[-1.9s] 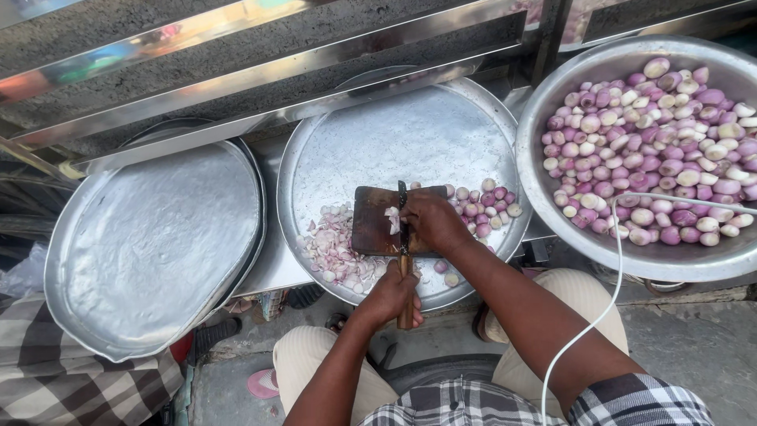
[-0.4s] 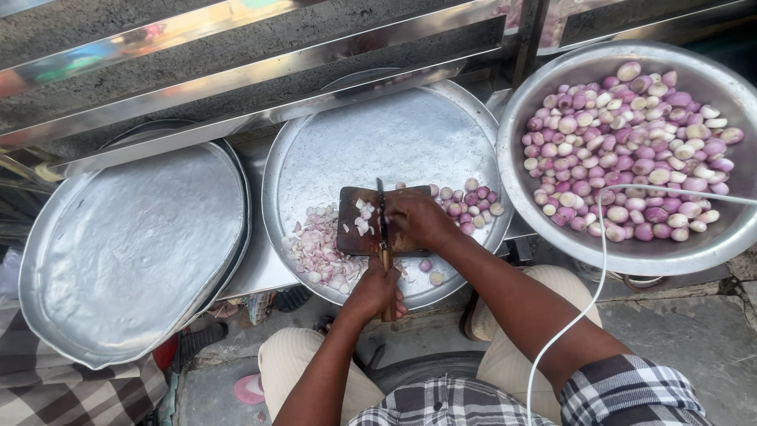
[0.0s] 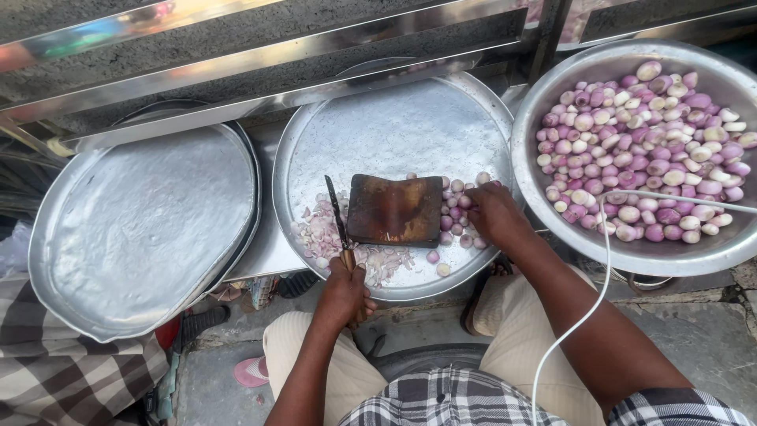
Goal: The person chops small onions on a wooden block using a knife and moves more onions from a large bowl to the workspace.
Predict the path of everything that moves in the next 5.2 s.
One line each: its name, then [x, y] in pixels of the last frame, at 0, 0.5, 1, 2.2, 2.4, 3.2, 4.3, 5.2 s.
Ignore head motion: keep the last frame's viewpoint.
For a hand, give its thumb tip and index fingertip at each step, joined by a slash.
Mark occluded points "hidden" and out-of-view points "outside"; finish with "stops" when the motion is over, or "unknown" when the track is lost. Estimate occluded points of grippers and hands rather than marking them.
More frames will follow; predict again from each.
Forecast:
wooden-handled knife: [344, 240] [381, 246] [371, 241] [373, 230] [386, 235] stops
small pale pink onion: [475, 196] [418, 204] [395, 201] [391, 212] [392, 214] [391, 218] [387, 211] [391, 216]
left hand: [364, 264]/[356, 266] [395, 280]/[388, 282] [381, 268]/[370, 268] [386, 260]/[376, 259] [398, 262]/[387, 261] stops
right hand: [469, 208]/[468, 196] [421, 210]/[425, 202] [394, 203]/[392, 192] [392, 211]/[388, 202] [393, 211]/[391, 204] [396, 213]/[393, 208] [395, 212]/[390, 207] [401, 212]/[390, 204]

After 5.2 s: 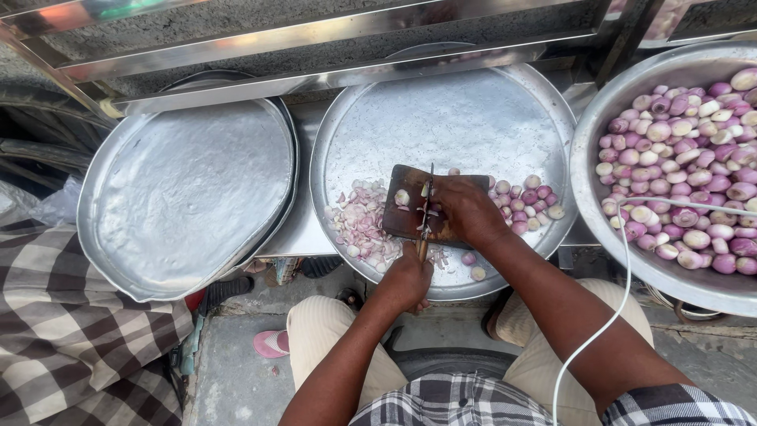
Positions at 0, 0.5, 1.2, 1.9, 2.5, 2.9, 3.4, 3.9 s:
wooden-handled knife: [425, 230] [425, 232] [430, 234] [418, 223] [383, 230] [407, 234] [418, 237] [426, 229]
small pale pink onion: [431, 209] [430, 207] [435, 207] [395, 203] hidden hidden hidden hidden
small pink onion: hidden hidden hidden hidden [492, 244] [473, 213] [439, 207] [436, 206]
left hand: [430, 263]/[416, 255] [431, 261]/[417, 254] [436, 269]/[423, 258] [427, 256]/[414, 254] [400, 259]/[388, 258] [417, 261]/[407, 261] [426, 266]/[416, 263] [435, 257]/[420, 250]
right hand: [442, 206]/[431, 197] [440, 206]/[437, 202] [442, 207]/[438, 202] [469, 185]/[468, 176] [488, 250]/[492, 233] [470, 222]/[469, 206] [439, 212]/[439, 201] [437, 203]/[436, 196]

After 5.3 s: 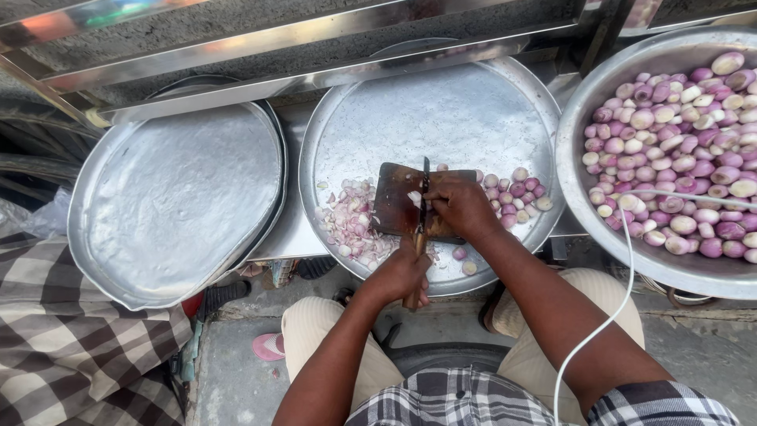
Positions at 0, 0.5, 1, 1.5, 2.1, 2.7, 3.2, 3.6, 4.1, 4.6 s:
wooden-handled knife: [421, 227] [424, 229] [408, 223] [416, 228] [421, 231] [421, 229] [414, 228] [423, 232] [401, 225] [384, 237]
small pink onion: [422, 200] [423, 199] [425, 203] [421, 206] [424, 206] [421, 207] [422, 210] [418, 203] [388, 187] hidden
small whitish onion: [470, 267] [470, 267] [470, 267] [470, 267] [470, 267] [470, 267] [470, 267] [470, 267] [470, 267] [467, 230]
left hand: [428, 257]/[417, 251] [430, 258]/[420, 253] [421, 254]/[408, 248] [424, 259]/[407, 251] [427, 260]/[411, 251] [433, 258]/[423, 253] [420, 257]/[403, 248] [433, 258]/[418, 250] [411, 250]/[397, 248] [394, 262]/[380, 262]
right hand: [431, 201]/[425, 194] [431, 201]/[425, 194] [429, 201]/[420, 194] [428, 202]/[424, 197] [431, 202]/[426, 198] [428, 202]/[424, 197] [433, 200]/[422, 199] [436, 202]/[431, 194] [477, 258]/[482, 249] [465, 241]/[468, 221]

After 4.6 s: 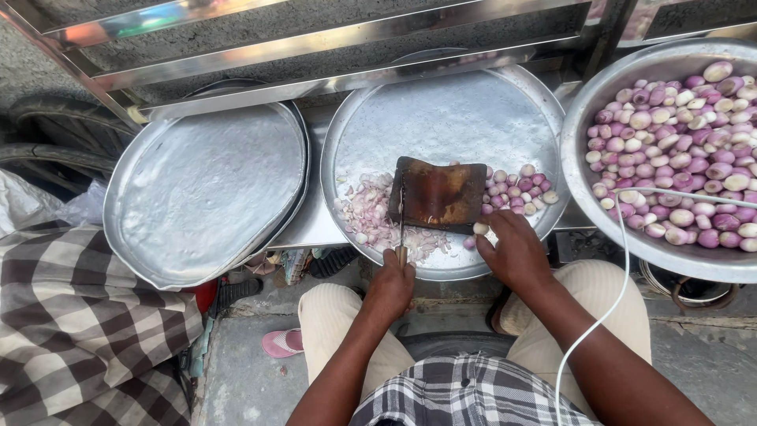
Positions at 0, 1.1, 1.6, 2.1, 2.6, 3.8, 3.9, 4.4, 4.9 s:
wooden-handled knife: [401, 235] [433, 230] [435, 229] [436, 228] [434, 227] [434, 230] [433, 231] [414, 229] [408, 252]
small whitish onion: [480, 228] [445, 205] [441, 208] [439, 205] [436, 202] [435, 211] [431, 212] [407, 202] hidden
left hand: [410, 259]/[396, 259] [437, 256]/[421, 247] [441, 258]/[427, 248] [443, 259]/[429, 245] [441, 256]/[432, 249] [441, 256]/[427, 251] [441, 257]/[429, 251] [423, 257]/[412, 256] [415, 274]/[401, 274]
right hand: [477, 241]/[481, 222] [446, 205]/[445, 200] [446, 208]/[445, 202] [448, 207]/[446, 203] [445, 205]/[443, 200] [445, 206]/[443, 203] [445, 206]/[443, 203] [488, 210]/[489, 204] [472, 266]/[482, 250]

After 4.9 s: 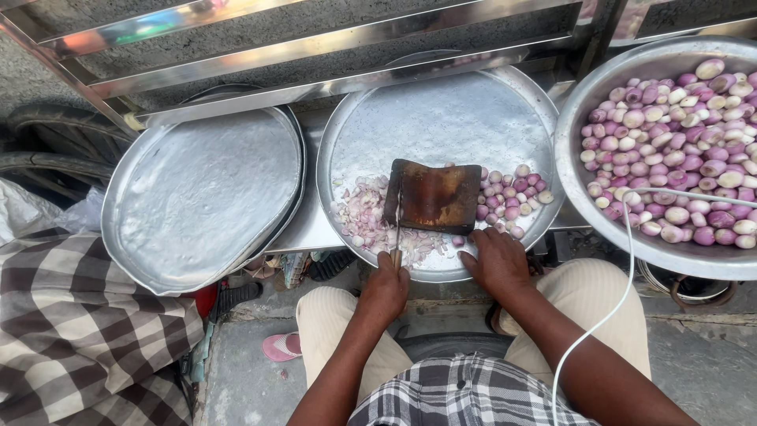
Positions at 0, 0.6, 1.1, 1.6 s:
wooden-handled knife: [397, 243] [401, 240] [403, 238] [424, 224]
small purple onion: [458, 240] [454, 243] [436, 201] [434, 195]
left hand: [405, 265]/[391, 265] [409, 266]/[403, 265] [411, 261]/[410, 262] [431, 249]/[420, 249]
right hand: [462, 255]/[472, 238] [454, 249]/[458, 240] [439, 203]/[441, 195] [437, 196]/[436, 185]

